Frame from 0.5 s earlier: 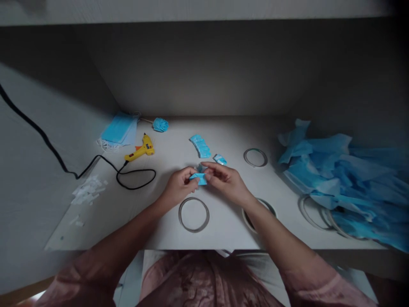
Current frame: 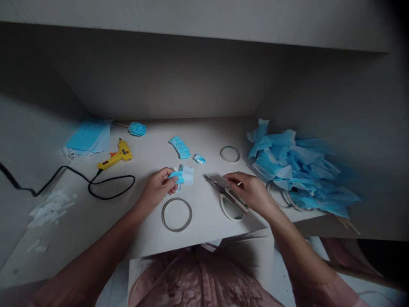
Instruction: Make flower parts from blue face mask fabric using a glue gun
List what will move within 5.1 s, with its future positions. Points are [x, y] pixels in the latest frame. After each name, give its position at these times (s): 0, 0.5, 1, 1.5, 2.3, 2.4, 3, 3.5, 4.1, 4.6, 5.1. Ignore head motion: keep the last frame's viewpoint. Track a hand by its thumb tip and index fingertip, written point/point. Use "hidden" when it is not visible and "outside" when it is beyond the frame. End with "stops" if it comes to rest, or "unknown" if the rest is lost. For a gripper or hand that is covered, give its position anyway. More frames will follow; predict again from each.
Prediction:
right hand: [228, 182]/[223, 179] [221, 181]/[218, 180] [199, 184]/[192, 183] [190, 184]/[185, 187] [192, 183]/[185, 180] [192, 183]/[186, 180] [186, 187]/[180, 185] [187, 183]/[176, 166] [184, 179]/[179, 163] [184, 182]/[180, 169] [220, 170]/[214, 163]

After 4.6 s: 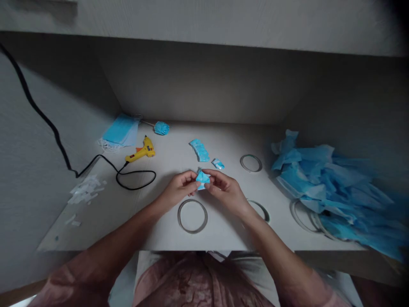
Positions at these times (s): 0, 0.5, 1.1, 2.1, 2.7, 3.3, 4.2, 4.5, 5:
small folded blue mask fabric piece: [203, 179] [199, 178] [201, 180] [206, 191] [206, 190] [201, 184] [197, 177] [199, 180] [200, 176]
left hand: [203, 183]/[199, 185] [201, 182]/[196, 184] [202, 184]/[197, 188] [207, 192]/[203, 197] [206, 190]/[201, 196] [202, 183]/[199, 190] [202, 181]/[195, 184] [203, 184]/[195, 187] [197, 176]/[191, 183]
right hand: [205, 185]/[201, 172] [243, 179]/[236, 171] [235, 187]/[232, 189] [220, 192]/[216, 190] [215, 194]/[209, 193] [219, 188]/[203, 183] [204, 173]/[199, 166] [203, 177]/[199, 168] [206, 171]/[201, 168]

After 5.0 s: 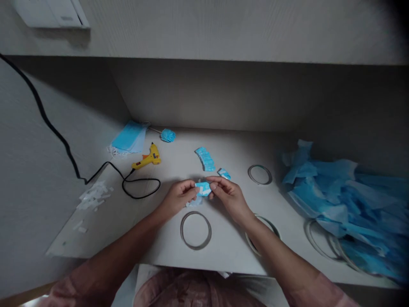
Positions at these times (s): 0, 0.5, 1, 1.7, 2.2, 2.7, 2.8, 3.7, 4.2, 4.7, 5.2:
small folded blue mask fabric piece: [203, 188] [203, 190] [205, 196] [207, 199] [206, 190] [201, 185] stops
left hand: [201, 189]/[194, 195] [204, 194]/[199, 195] [204, 200]/[195, 202] [205, 197]/[199, 202] [200, 187]/[196, 195] [200, 190]/[195, 193] [200, 189]/[195, 193] [198, 190]/[200, 189] [199, 192]/[200, 192] stops
right hand: [210, 184]/[205, 180] [206, 190]/[202, 181] [205, 195]/[203, 189] [205, 192]/[202, 187] [205, 193]/[202, 182] [211, 185]/[205, 178] [211, 185]/[205, 178] [206, 190]/[204, 181] [206, 193]/[201, 184] stops

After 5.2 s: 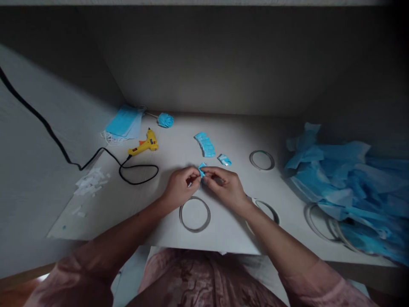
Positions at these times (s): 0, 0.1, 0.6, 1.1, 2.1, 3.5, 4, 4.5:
right hand: [205, 178]/[199, 170] [205, 178]/[199, 170] [206, 177]/[199, 170] [206, 177]/[201, 169] [203, 177]/[208, 183] stops

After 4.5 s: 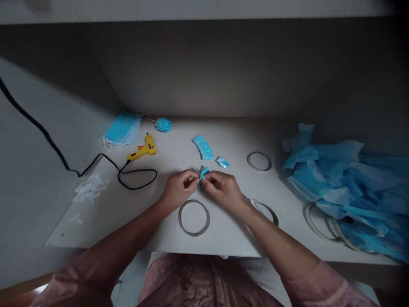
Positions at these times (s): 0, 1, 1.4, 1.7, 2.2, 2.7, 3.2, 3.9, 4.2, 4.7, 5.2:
small folded blue mask fabric piece: [204, 173] [209, 162] [208, 162] [209, 161] [209, 160] [210, 160] [210, 161] [206, 170] [206, 177] stops
yellow glue gun: [146, 148] [146, 148] [146, 148] [146, 148] [146, 148] [151, 148] [161, 144] [163, 147] stops
left hand: [197, 181]/[197, 181] [125, 165]/[126, 164] [92, 185]/[94, 185] [94, 186]/[94, 190] [107, 182]/[108, 186] [142, 156]/[149, 149] [180, 158]/[187, 151] [202, 168]/[197, 173] [204, 175]/[198, 179] stops
right hand: [204, 180]/[205, 186] [213, 167]/[213, 173] [211, 168]/[212, 175] [213, 166]/[213, 174] [214, 166]/[214, 172] [214, 165]/[215, 173] [213, 166]/[214, 173] [215, 166]/[207, 173] [210, 171]/[210, 178] [209, 172]/[210, 181] [207, 175]/[210, 183]

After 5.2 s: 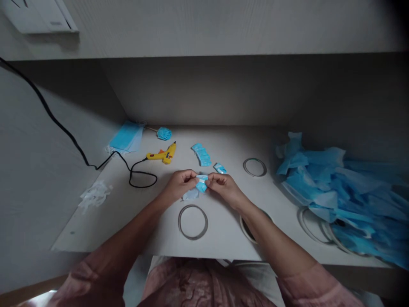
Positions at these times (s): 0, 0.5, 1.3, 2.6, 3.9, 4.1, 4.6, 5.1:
left hand: [200, 180]/[195, 184] [194, 173]/[193, 178] [198, 180]/[200, 181] [202, 180]/[198, 182] [199, 180]/[201, 181] stops

